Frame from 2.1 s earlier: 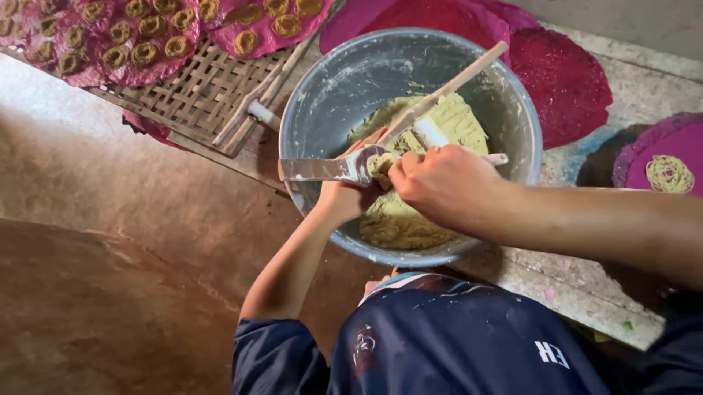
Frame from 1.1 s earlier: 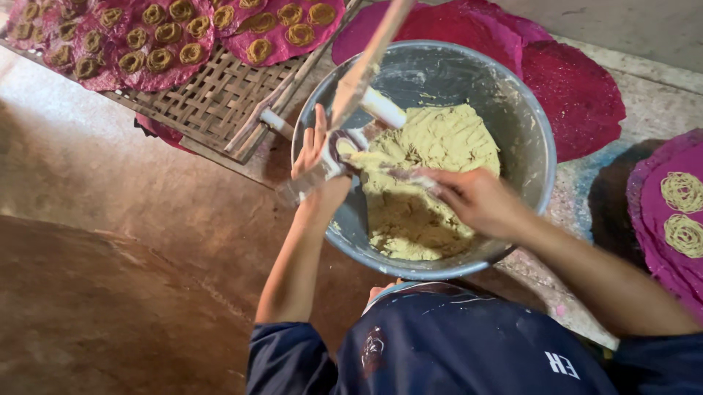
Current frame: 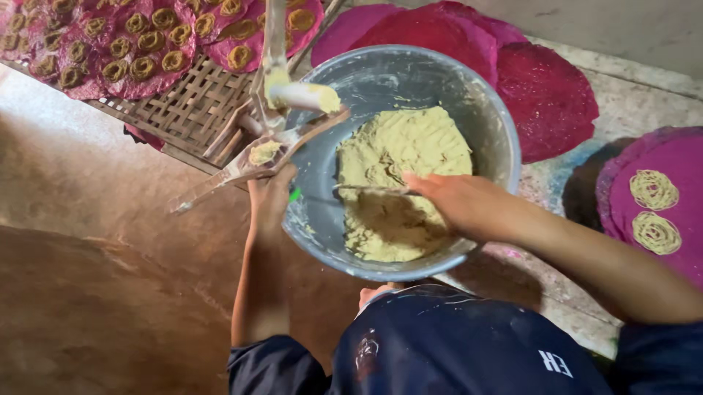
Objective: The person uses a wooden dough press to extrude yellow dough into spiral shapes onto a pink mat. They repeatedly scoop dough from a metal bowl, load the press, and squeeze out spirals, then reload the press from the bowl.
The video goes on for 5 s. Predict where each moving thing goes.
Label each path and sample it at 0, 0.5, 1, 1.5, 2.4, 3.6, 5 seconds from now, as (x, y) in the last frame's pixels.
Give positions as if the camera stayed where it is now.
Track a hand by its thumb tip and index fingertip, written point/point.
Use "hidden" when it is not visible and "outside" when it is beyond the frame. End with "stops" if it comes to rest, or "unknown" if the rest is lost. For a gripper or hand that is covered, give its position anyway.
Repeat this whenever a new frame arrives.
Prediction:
wooden dough press: (269, 137) (550, 219) (655, 265) outside (677, 186) (637, 198) (616, 148)
metal dough knife: (384, 191) (354, 192) stops
pink mat on black-rimmed round tray: (665, 203) (665, 203) (665, 203) outside outside (698, 129) (698, 129)
left hand: (301, 162)/(293, 141) (513, 248)/(521, 216) (669, 306)/(671, 282) (644, 106)/(634, 72) (559, 162)/(533, 132) (558, 106)/(617, 100) (554, 72)/(571, 71)
right hand: (441, 200)/(407, 160) (679, 197)/(624, 127) outside (693, 325)/(702, 279) outside/(665, 234) outside/(633, 268) (671, 191)/(663, 233)

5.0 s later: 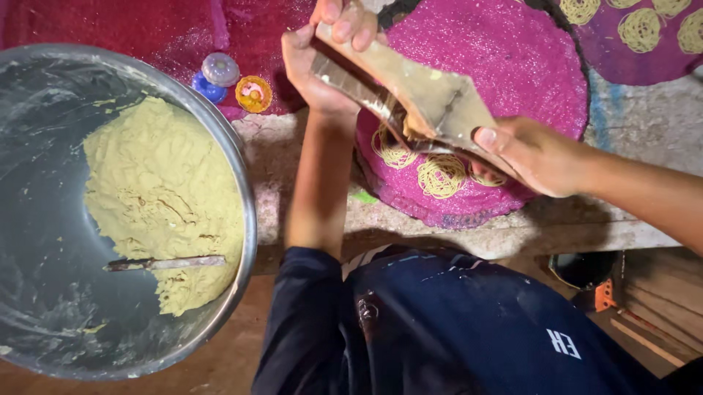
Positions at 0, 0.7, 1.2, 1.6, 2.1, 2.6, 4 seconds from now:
wooden dough press: (423, 108) (442, 90) (450, 96) (433, 59) (415, 47) (424, 47) (479, 70)
left hand: (311, 31)/(331, 23) (386, 86)/(408, 79) (320, 46)/(375, 10) outside outside outside outside/(399, 19)
right hand: (488, 133)/(492, 170) (501, 121)/(494, 137) (529, 119)/(496, 156) (496, 67)/(499, 110) (477, 52)/(484, 96) (484, 48)/(494, 98) (529, 83)/(538, 121)

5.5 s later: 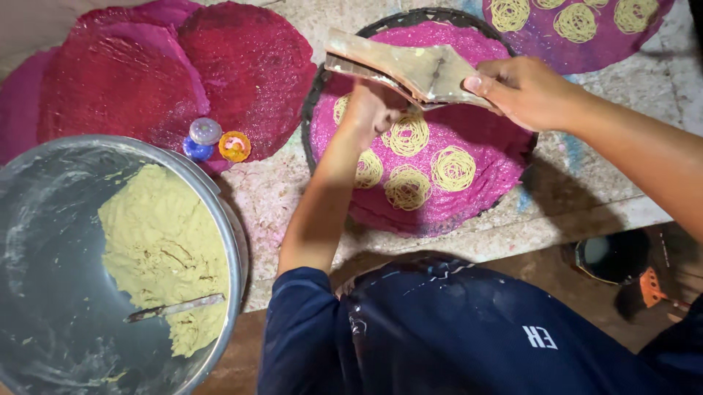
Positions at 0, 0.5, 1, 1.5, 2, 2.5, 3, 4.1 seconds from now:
wooden dough press: (417, 75) (452, 52) (479, 394) (219, 393) outside outside outside outside
left hand: (377, 71)/(396, 75) (387, 151)/(370, 106) (361, 270)/(340, 209) outside/(211, 384) outside outside outside outside
right hand: (470, 83)/(480, 100) (497, 99)/(492, 96) outside/(543, 337) (410, 393)/(407, 378) outside (133, 377)/(118, 370) (97, 312)/(68, 303) outside

